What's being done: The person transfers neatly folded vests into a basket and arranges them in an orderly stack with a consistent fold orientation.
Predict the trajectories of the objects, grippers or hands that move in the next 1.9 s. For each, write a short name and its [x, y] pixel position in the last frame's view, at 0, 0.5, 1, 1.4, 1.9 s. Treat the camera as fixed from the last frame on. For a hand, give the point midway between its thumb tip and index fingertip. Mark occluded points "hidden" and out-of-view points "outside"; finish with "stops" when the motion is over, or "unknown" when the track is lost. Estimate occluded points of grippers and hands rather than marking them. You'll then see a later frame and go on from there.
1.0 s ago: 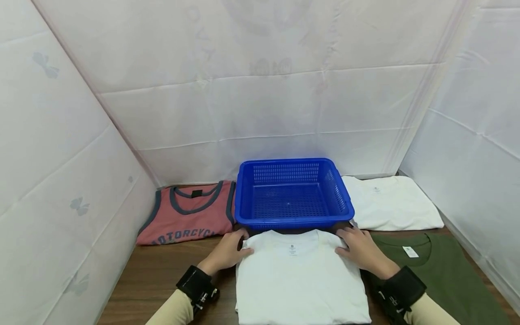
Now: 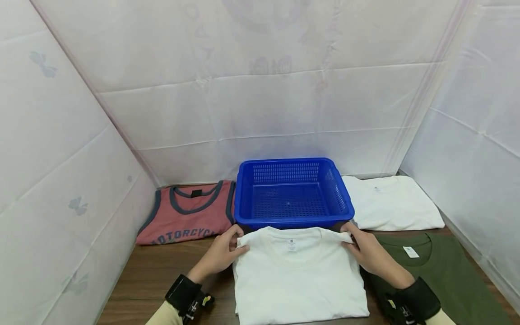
folded white T-shirt: [299, 273] [297, 265] [296, 259] [295, 245] [294, 228]
left hand: [239, 245] [235, 233] [234, 240] [235, 230] [233, 219]
right hand: [335, 240] [345, 232] [343, 236] [347, 229] [348, 218]

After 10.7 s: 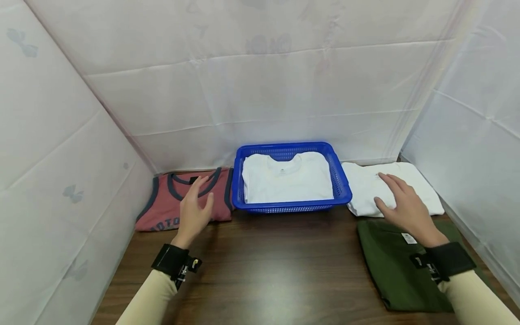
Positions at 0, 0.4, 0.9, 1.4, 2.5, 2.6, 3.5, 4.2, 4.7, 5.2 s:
folded dark green T-shirt: [416, 265] [416, 265] [416, 265] [416, 265] [404, 263] [401, 263] [378, 263] [352, 262] [334, 261] [319, 261]
left hand: [203, 186] [200, 192] [201, 196] [200, 199] [200, 203] [200, 203] [203, 209] [210, 218] [216, 221] [231, 222]
right hand: [373, 188] [398, 205] [418, 228] [422, 240] [408, 240] [406, 240] [384, 242] [361, 243] [343, 243] [327, 243]

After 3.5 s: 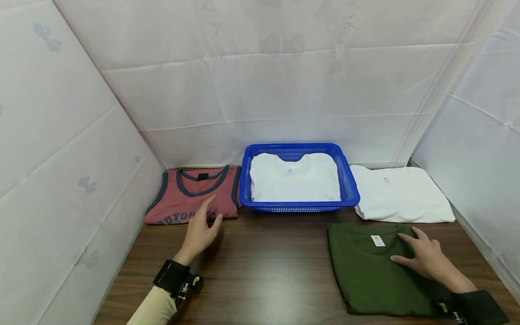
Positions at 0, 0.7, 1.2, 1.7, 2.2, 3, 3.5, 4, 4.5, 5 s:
folded dark green T-shirt: [383, 267] [357, 265] [339, 263] [324, 262] [316, 263] [316, 264] [316, 265] [317, 265] [316, 265] [311, 263]
left hand: [211, 206] [217, 215] [223, 218] [237, 219] [253, 222] [266, 223] [270, 225] [276, 231] [273, 234] [265, 229]
right hand: [391, 247] [367, 246] [348, 245] [332, 245] [325, 245] [325, 246] [328, 244] [339, 231] [333, 230] [331, 234]

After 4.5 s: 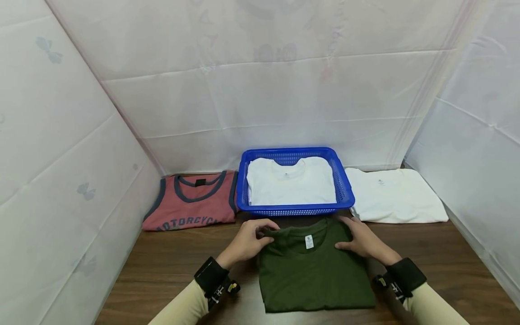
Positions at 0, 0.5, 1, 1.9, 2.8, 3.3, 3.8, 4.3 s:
folded dark green T-shirt: [313, 266] [308, 264] [304, 260] [302, 259] [303, 259] [301, 255] [299, 242] [296, 221]
left hand: [271, 236] [262, 231] [253, 227] [256, 230] [258, 249] [255, 248] [250, 241] [244, 221]
right hand: [330, 232] [328, 235] [328, 230] [330, 238] [331, 240] [334, 239] [333, 236] [337, 219]

